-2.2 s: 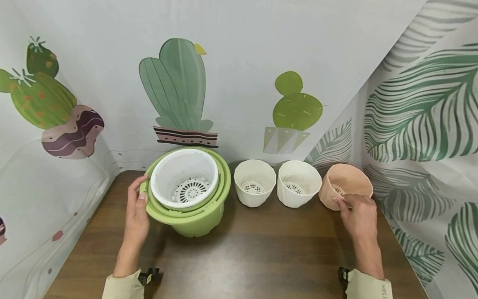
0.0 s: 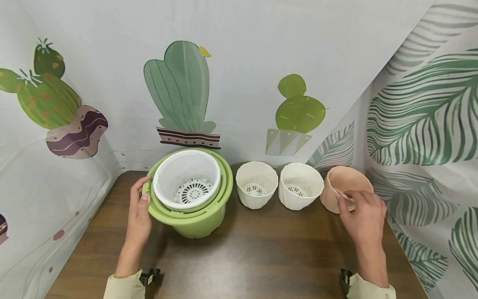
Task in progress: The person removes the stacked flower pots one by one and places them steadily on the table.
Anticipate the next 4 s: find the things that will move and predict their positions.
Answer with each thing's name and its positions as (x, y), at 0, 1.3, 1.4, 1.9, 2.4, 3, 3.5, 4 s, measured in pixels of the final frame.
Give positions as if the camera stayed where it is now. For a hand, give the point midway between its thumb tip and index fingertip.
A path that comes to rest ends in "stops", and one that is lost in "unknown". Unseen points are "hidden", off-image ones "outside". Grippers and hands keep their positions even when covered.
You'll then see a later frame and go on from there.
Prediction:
right hand: (346, 195) (315, 194) (311, 193) (292, 192) (271, 193) (249, 194) (230, 199) (218, 203)

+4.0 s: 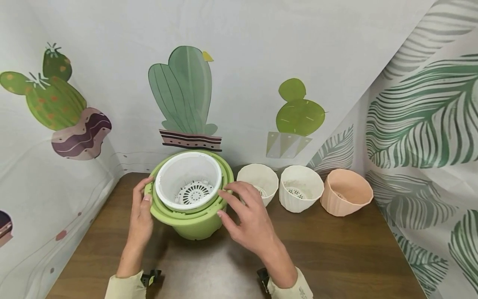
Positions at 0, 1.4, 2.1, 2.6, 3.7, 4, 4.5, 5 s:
right hand: (219, 204) (196, 205) (197, 210) (196, 210) (195, 209) (194, 208) (193, 206) (193, 203)

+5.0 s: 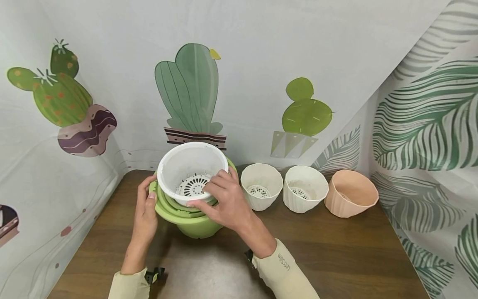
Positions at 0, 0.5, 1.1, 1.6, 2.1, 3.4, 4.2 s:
white round plastic flower pot: (193, 174) (194, 168) (196, 165) (199, 166) (209, 178) (242, 207) (262, 215)
right hand: (198, 202) (199, 200) (199, 200) (203, 206) (215, 221) (251, 251) (273, 261)

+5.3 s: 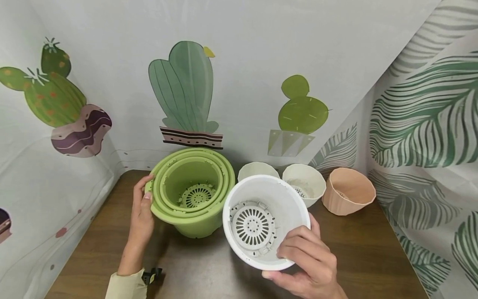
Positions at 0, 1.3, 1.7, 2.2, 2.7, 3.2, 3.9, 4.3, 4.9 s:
white round plastic flower pot: (265, 223) (259, 234) (256, 236) stops
right hand: (274, 265) (267, 273) (265, 273) (262, 273) (262, 271) (260, 269) (257, 260) (258, 250) (254, 234)

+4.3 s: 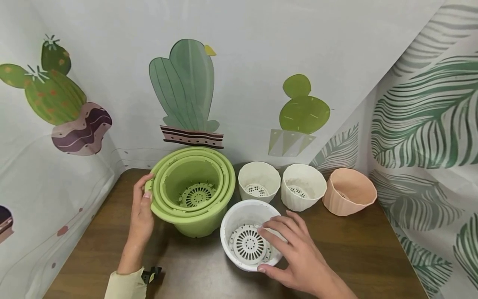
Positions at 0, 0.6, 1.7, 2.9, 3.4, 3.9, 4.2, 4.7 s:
right hand: (258, 250) (255, 234) (226, 217) (204, 210) stops

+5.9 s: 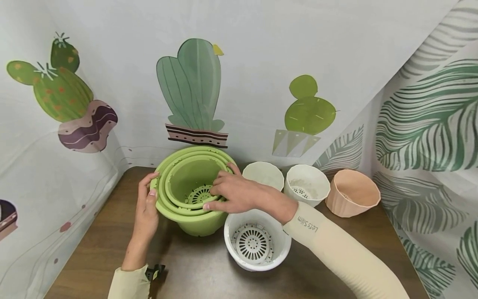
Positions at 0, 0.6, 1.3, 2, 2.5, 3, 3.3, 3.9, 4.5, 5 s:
small green plastic flower pot: (196, 182) (198, 179) (198, 177) (198, 174) (199, 170) (201, 167) (202, 165) (211, 161) (229, 163) (250, 168)
right hand: (211, 206) (212, 206) (213, 204) (214, 198) (215, 193) (221, 191) (222, 189) (235, 187) (256, 194) (277, 205)

